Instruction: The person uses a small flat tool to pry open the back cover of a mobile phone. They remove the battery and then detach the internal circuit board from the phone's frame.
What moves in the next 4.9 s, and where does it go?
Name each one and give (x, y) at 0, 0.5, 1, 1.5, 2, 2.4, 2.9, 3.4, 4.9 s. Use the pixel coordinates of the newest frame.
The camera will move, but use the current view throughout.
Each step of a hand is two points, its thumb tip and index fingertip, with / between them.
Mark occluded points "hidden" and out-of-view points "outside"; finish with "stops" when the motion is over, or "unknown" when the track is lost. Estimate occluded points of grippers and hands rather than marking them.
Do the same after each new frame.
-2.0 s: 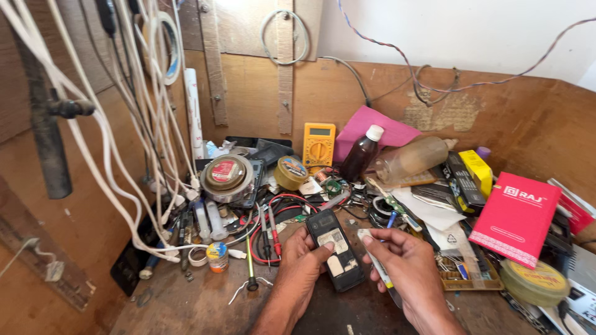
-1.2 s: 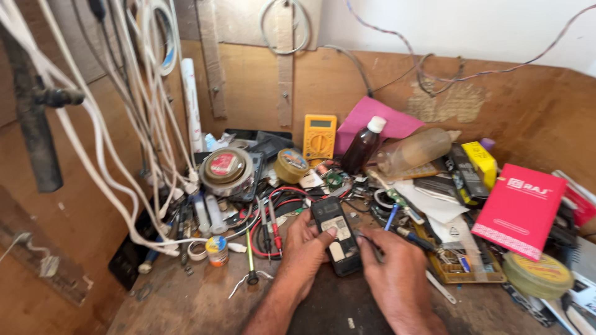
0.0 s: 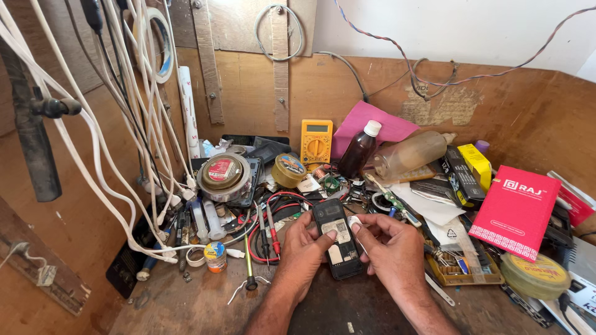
flat metal pry tool: (359, 240) (362, 227) (369, 241) (355, 225) (372, 257) (372, 276) (371, 260) (370, 262) (380, 278)
left hand: (335, 233)/(331, 211) (337, 234)/(324, 197) (334, 236)/(325, 198) (332, 230)/(330, 212) (333, 233)/(332, 219) (337, 252)/(327, 217) (339, 250)/(335, 223) (340, 252)/(335, 221) (337, 248)/(335, 227)
right hand: (355, 228)/(356, 221) (353, 221)/(354, 209) (355, 219)/(352, 217) (354, 229)/(356, 218) (359, 235)/(357, 232) (360, 253)/(361, 246) (361, 255)/(365, 246) (361, 255)/(362, 244) (362, 252)/(360, 250)

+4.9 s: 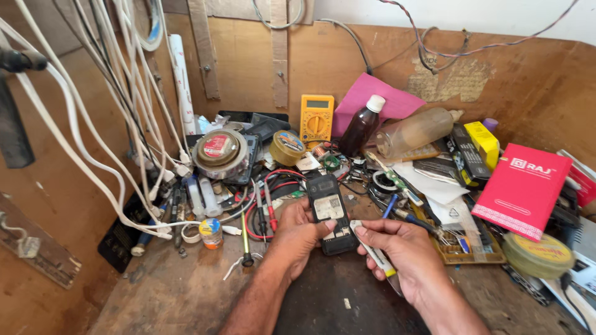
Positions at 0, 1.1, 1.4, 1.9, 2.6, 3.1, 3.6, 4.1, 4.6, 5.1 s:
black mobile phone: (331, 214) (336, 215) (338, 217) (354, 206) (346, 215) (339, 223) (339, 222) (331, 222) (340, 225) (336, 225)
flat metal pry tool: (377, 255) (384, 219) (382, 205) (401, 204) (396, 239) (363, 202) (344, 199) (350, 204) (355, 209) (357, 207)
left hand: (333, 225)/(332, 204) (340, 227)/(339, 203) (343, 229)/(339, 202) (353, 235)/(343, 203) (322, 197)/(322, 189) (326, 209)/(323, 190) stops
right hand: (359, 229)/(357, 227) (351, 212)/(357, 212) (347, 200)/(352, 202) (370, 190)/(376, 195) (360, 229)/(364, 228) (362, 208)/(361, 197) (342, 201)/(345, 193) (335, 203)/(336, 193) (339, 197)/(339, 196) (342, 204)/(344, 194)

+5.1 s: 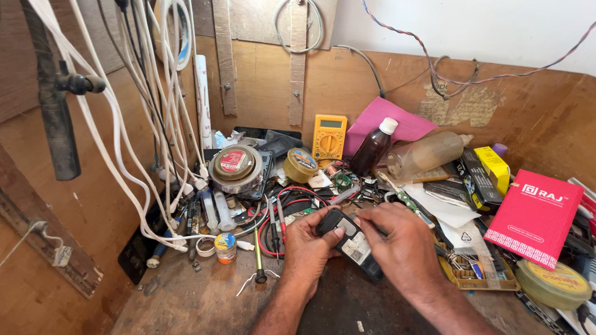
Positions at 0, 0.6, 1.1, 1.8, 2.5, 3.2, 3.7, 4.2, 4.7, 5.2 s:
flat metal pry tool: (375, 228) (378, 234) (353, 219) (369, 232) (384, 254) (371, 233) (382, 243) (393, 252) (356, 214) (362, 223)
left hand: (343, 230)/(342, 210) (344, 229)/(343, 210) (345, 231)/(343, 211) (345, 231)/(343, 211) (351, 236)/(332, 214) (346, 235)/(322, 206) (345, 236)/(323, 207) (348, 238)/(333, 210) stops
right hand: (361, 224)/(363, 214) (358, 218)/(357, 217) (357, 222)/(359, 214) (357, 219)/(357, 213) (372, 234)/(372, 231) (371, 239)/(373, 226) (365, 237)/(367, 229) (370, 234)/(370, 233) (357, 216)/(357, 213) (354, 212)/(356, 208)

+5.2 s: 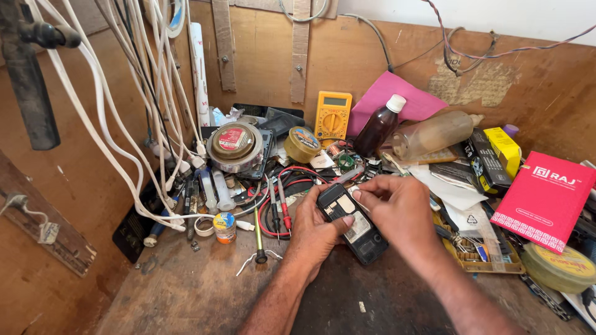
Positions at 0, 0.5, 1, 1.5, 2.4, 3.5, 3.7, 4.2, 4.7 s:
black mobile phone: (352, 224) (353, 228) (352, 227) (354, 227) (346, 217) (345, 208) (344, 205) stops
flat metal pry tool: (364, 205) (372, 214) (376, 219) (383, 226) (381, 221) (379, 222) (395, 246) (376, 223) (392, 249)
left hand: (350, 222)/(337, 191) (354, 224)/(342, 192) (353, 224)/(341, 192) (354, 222)/(338, 195) (344, 210)/(328, 186) (348, 221)/(343, 200) (346, 218)/(343, 196) stops
right hand: (356, 194)/(358, 189) (360, 197)/(361, 195) (355, 195)/(356, 196) (364, 200)/(364, 198) (381, 226)/(382, 217) (376, 218)/(378, 212) (372, 218)/(373, 217) (374, 223)/(377, 215) (374, 220)/(374, 220)

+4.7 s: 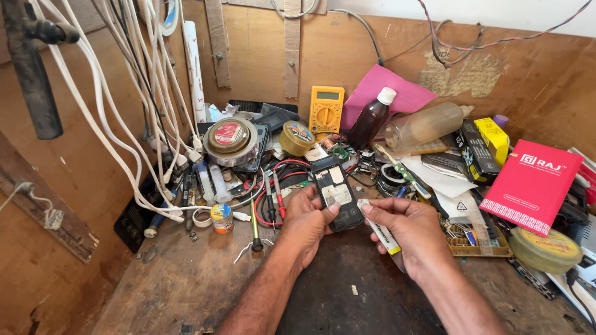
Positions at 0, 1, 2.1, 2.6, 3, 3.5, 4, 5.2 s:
black mobile phone: (336, 193) (360, 222) (372, 221) (346, 228) (350, 233) (348, 231) (347, 238) (352, 240)
flat metal pry tool: (383, 233) (391, 245) stops
yellow-green screwdriver: (254, 221) (254, 221) (281, 181) (393, 166) (352, 174) (344, 171) stops
left hand: (338, 205)/(336, 185) (366, 229)/(372, 199) (366, 225)/(353, 194) (342, 196)/(345, 191) (348, 202)/(347, 188) (347, 201)/(347, 190) (347, 206)/(347, 192) (356, 216)/(355, 191)
right hand: (367, 208)/(367, 208) (374, 191)/(368, 195) (271, 187)/(274, 178) (424, 147)/(411, 152) (357, 171)/(368, 146) (346, 173)/(359, 145) (329, 181)/(343, 141) (339, 173)/(345, 138)

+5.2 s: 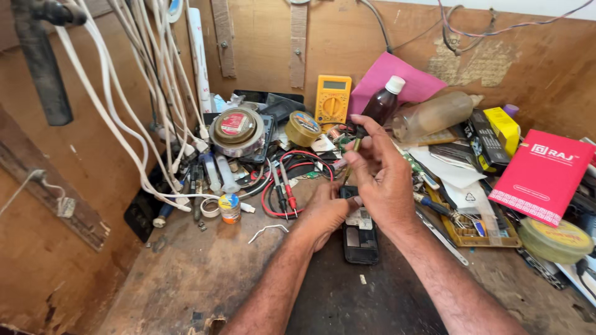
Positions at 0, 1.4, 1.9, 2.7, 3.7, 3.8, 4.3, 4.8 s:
black mobile phone: (359, 225) (358, 225) (358, 224) (358, 225) (359, 225) (359, 219) (351, 204) (350, 203)
yellow-green screwdriver: (352, 158) (393, 146) (391, 158) (381, 162) (384, 156) (394, 155) (380, 180) (365, 184)
left hand: (362, 202)/(362, 177) (364, 198)/(362, 190) (361, 196)/(362, 185) (360, 198)/(360, 187) (364, 196)/(363, 186) (364, 188)/(363, 183) (339, 179)/(346, 168) (340, 180)/(347, 167)
right hand: (346, 157)/(353, 121) (391, 152)/(415, 109) (393, 160)/(408, 122) (377, 157)/(395, 126) (378, 163)/(392, 123) (388, 156)/(416, 113) (376, 181)/(403, 144) (358, 192)/(380, 155)

